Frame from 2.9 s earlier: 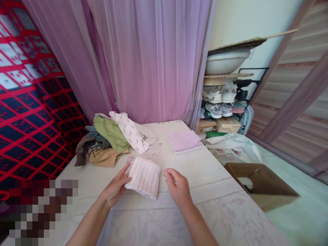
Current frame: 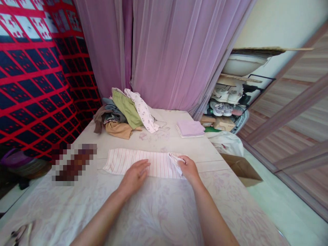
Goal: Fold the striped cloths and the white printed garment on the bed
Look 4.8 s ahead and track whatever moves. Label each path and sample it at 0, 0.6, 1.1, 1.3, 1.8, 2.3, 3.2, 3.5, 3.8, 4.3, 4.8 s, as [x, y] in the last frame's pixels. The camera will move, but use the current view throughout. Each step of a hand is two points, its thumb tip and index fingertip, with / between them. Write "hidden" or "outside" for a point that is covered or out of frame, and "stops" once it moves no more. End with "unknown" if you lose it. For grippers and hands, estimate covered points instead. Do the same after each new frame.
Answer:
left hand: [145, 170]/[150, 164] [155, 164]/[152, 154] [150, 167]/[151, 152] [150, 166]/[151, 153] [148, 167]/[151, 162] [149, 170]/[150, 172] [147, 171]/[148, 171] [146, 171]/[147, 171] [146, 170]/[147, 169] [145, 170]/[145, 169] [144, 171]/[144, 170]
right hand: [180, 161]/[176, 159] [182, 158]/[182, 156] [181, 162]/[182, 159] [179, 163]/[181, 158] [180, 163]/[180, 157] [169, 176]/[166, 176] stops

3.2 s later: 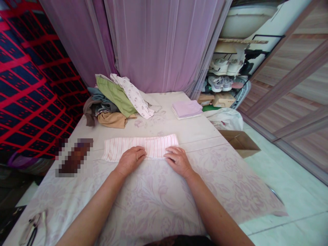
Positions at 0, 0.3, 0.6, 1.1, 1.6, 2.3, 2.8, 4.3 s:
left hand: [144, 156]/[146, 155] [144, 156]/[145, 155] [144, 155]/[145, 154] [143, 155]/[143, 154] [142, 156]/[142, 155] [142, 157]/[143, 156] [143, 159]/[143, 157] [154, 150]/[154, 140]
right hand: [167, 157]/[163, 158] [167, 157]/[164, 157] [168, 156]/[165, 157] [168, 157]/[165, 157] [169, 157]/[164, 157] [169, 156]/[164, 157] [167, 157]/[165, 157] [176, 145]/[172, 142]

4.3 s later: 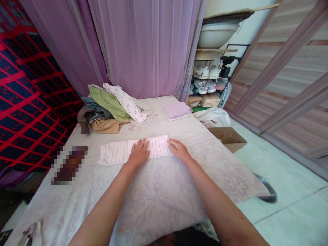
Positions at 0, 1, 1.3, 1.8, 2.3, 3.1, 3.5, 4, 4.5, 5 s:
pink striped cloth: [134, 150] [137, 149] [137, 150] [137, 150] [137, 150] [142, 148] [154, 146] stops
left hand: [148, 151]/[148, 142] [155, 151]/[157, 144] [153, 151]/[156, 144] [146, 152]/[149, 144] [126, 148]/[124, 141] [119, 141]/[115, 141] [157, 143]/[155, 141] [144, 144]/[143, 136] [150, 146]/[148, 137] [150, 146]/[149, 136]
right hand: [169, 145]/[165, 142] [170, 148]/[167, 143] [169, 147]/[166, 141] [160, 149]/[157, 141] [157, 153]/[154, 145] [146, 153]/[141, 149] [159, 132]/[153, 136] [162, 143]/[162, 132] stops

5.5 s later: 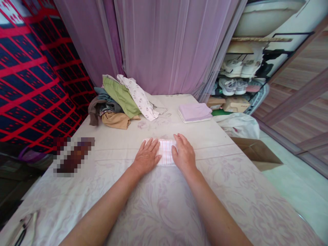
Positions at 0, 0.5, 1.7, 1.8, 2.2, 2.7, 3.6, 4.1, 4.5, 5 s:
pink striped cloth: [163, 152] [163, 152] [161, 151] [161, 151] [187, 115] [192, 108] [194, 107] [195, 108] [193, 106] [169, 136]
left hand: [160, 155]/[159, 143] [152, 153]/[153, 143] [151, 148]/[151, 145] [151, 147]/[151, 144] [179, 114]/[165, 107] unknown
right hand: [174, 146]/[172, 134] [165, 151]/[164, 141] [175, 152]/[179, 152] [175, 150]/[179, 150] [200, 115]/[205, 110] [205, 105]/[210, 99] [205, 100]/[202, 96] [205, 103]/[209, 101] [206, 104]/[208, 96] [188, 139]/[186, 135]

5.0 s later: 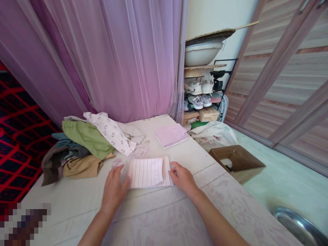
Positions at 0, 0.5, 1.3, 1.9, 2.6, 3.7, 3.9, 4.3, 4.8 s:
pink striped cloth: [150, 172] [148, 171] [148, 170] [131, 177] [134, 175] [144, 174] [143, 174] [142, 174] [138, 174]
left hand: [130, 176]/[127, 168] [160, 180]/[158, 175] [130, 168]/[132, 165] [111, 179]/[105, 169] [142, 168]/[139, 165] [189, 152]/[186, 152] [189, 151]/[185, 152] [190, 155]/[189, 153] [159, 159]/[160, 155]
right hand: [171, 171]/[168, 165] [172, 174]/[168, 173] [172, 174]/[168, 173] [163, 169]/[160, 167] [173, 167]/[170, 163] [198, 158]/[186, 154] [186, 174]/[188, 157] [183, 176]/[190, 162] [180, 181]/[176, 170]

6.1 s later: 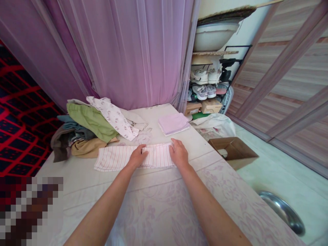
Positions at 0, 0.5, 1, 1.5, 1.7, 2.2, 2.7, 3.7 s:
left hand: [146, 152]/[146, 146] [145, 154]/[145, 145] [145, 154]/[145, 147] [146, 154]/[146, 146] [146, 154]/[146, 146] [145, 154]/[146, 146] [154, 161]/[154, 152] [103, 162]/[100, 163]
right hand: [171, 146]/[170, 140] [161, 157]/[161, 147] [162, 156]/[161, 148] [172, 151]/[175, 152] [173, 150]/[175, 152] [162, 152]/[162, 143] [157, 158]/[157, 147] [145, 169]/[141, 161]

